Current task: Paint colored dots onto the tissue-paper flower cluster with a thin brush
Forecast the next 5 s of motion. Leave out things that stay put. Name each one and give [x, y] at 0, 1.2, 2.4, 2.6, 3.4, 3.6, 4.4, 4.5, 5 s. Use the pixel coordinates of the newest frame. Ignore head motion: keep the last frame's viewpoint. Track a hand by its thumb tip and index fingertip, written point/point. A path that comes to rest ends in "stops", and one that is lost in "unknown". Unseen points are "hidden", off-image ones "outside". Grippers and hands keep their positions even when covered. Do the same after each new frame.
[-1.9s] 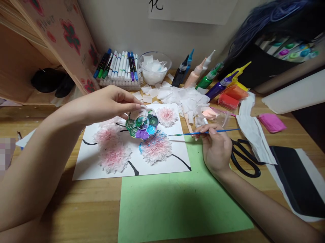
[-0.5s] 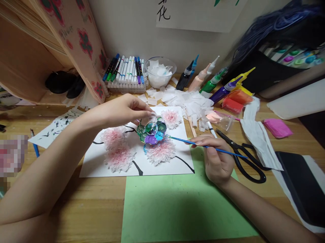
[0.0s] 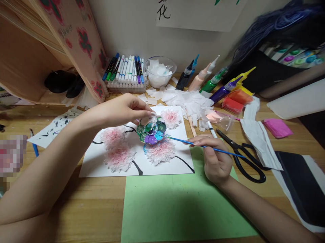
thin blue paintbrush: [206, 146] [208, 138] [207, 135] [205, 135] [205, 135] [206, 135] [205, 135] [207, 134] [204, 134]
left hand: [157, 117]/[153, 122] [154, 113]/[152, 117] [151, 110]/[147, 114] stops
right hand: [207, 147]/[196, 146] [218, 134]/[212, 138] [215, 130]/[209, 133] [214, 131]/[208, 134] [213, 130]/[207, 134] [216, 130]/[209, 133] [215, 129]/[208, 133] [217, 128]/[209, 133] [213, 128]/[205, 132]

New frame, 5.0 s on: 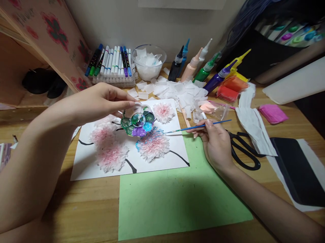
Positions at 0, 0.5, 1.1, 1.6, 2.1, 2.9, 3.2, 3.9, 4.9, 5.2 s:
flower-shaped paint palette: [138, 122] [137, 122] [137, 121] [140, 123] [130, 115] [121, 93] [127, 98] [145, 112] [192, 130] [192, 129]
thin blue paintbrush: [197, 127] [197, 127] [197, 127] [197, 128] [210, 124] [217, 129] [212, 131] [223, 123] [247, 142] [248, 133]
left hand: [140, 106]/[136, 112] [139, 105]/[135, 112] [135, 103]/[132, 110] [139, 107]/[139, 114] [121, 101]/[120, 98] [113, 75]/[112, 76] unknown
right hand: [206, 120]/[198, 125] [208, 120]/[200, 124] [206, 120]/[200, 125] [208, 120]/[200, 125] [219, 118]/[208, 120] [230, 124]/[216, 127] [227, 125]/[215, 128] [237, 114]/[231, 117] [253, 139]/[232, 141] [255, 130]/[234, 134]

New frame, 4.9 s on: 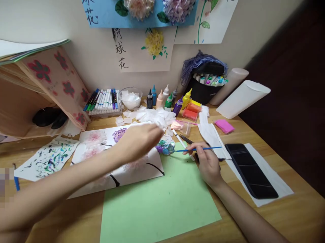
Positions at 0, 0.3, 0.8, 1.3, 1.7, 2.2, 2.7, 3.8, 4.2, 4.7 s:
thin blue paintbrush: [196, 149] [195, 142] [198, 147] [197, 146] [179, 158] [175, 155] [173, 154] [171, 153] [191, 149] [197, 147]
left hand: [159, 141]/[163, 144] [169, 230]/[172, 183] [165, 214]/[170, 179] [161, 211]/[171, 181] [163, 204]/[171, 182] stops
right hand: [198, 147]/[188, 149] [197, 140]/[188, 144] [200, 145]/[191, 149] [198, 143]/[191, 148] [181, 158]/[171, 156] [175, 155]/[168, 155] [174, 155]/[168, 155] [171, 155]/[165, 153] [192, 147]/[185, 151] [195, 145]/[190, 150]

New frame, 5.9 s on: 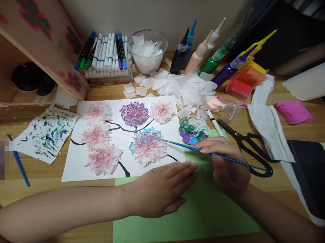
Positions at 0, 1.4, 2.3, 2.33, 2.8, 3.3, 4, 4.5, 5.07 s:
thin blue paintbrush: [213, 155] [216, 153] [274, 148] [279, 149] [223, 164] [217, 156] [218, 158] [217, 157] [275, 158]
right hand: [210, 157]/[200, 152] [216, 155]/[205, 152] [276, 142]/[257, 148] [280, 143]/[260, 148] [218, 165]/[206, 161] [215, 159]/[203, 155] [214, 158]/[204, 156] [217, 158]/[203, 156] [272, 153]/[249, 159]

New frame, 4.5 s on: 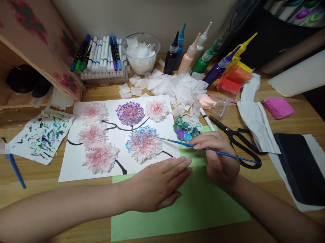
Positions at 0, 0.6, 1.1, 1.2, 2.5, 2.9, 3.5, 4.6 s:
thin blue paintbrush: [208, 150] [257, 148] [222, 151] [206, 152] [205, 149] [267, 153] [221, 151] [207, 151]
right hand: [208, 151]/[195, 150] [255, 143]/[236, 151] [218, 151]/[205, 148] [206, 154]/[192, 151] [202, 150]/[192, 149] [261, 150]/[233, 149] [219, 151]/[203, 149] [208, 152]/[193, 150]

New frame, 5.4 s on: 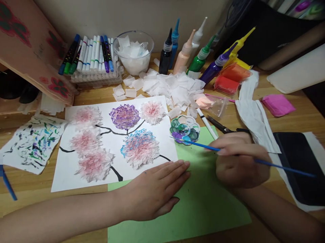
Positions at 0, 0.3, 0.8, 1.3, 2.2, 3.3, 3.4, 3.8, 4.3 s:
thin blue paintbrush: [243, 157] [256, 143] [259, 145] [257, 144] [212, 149] [223, 153] [251, 154] [249, 143] [245, 146]
left hand: [180, 203]/[189, 175] [179, 203]/[190, 176] [175, 199]/[190, 175] [175, 200]/[189, 174] [180, 202]/[189, 176] [180, 202]/[189, 175] [180, 202]/[189, 175] [176, 198]/[189, 174] [179, 202]/[188, 166]
right hand: [244, 155]/[218, 155] [259, 137]/[234, 145] [257, 139]/[232, 145] [261, 140]/[233, 146] [213, 152]/[199, 148] [217, 150]/[202, 149] [249, 152]/[222, 150] [258, 140]/[238, 143] [257, 143]/[234, 145]

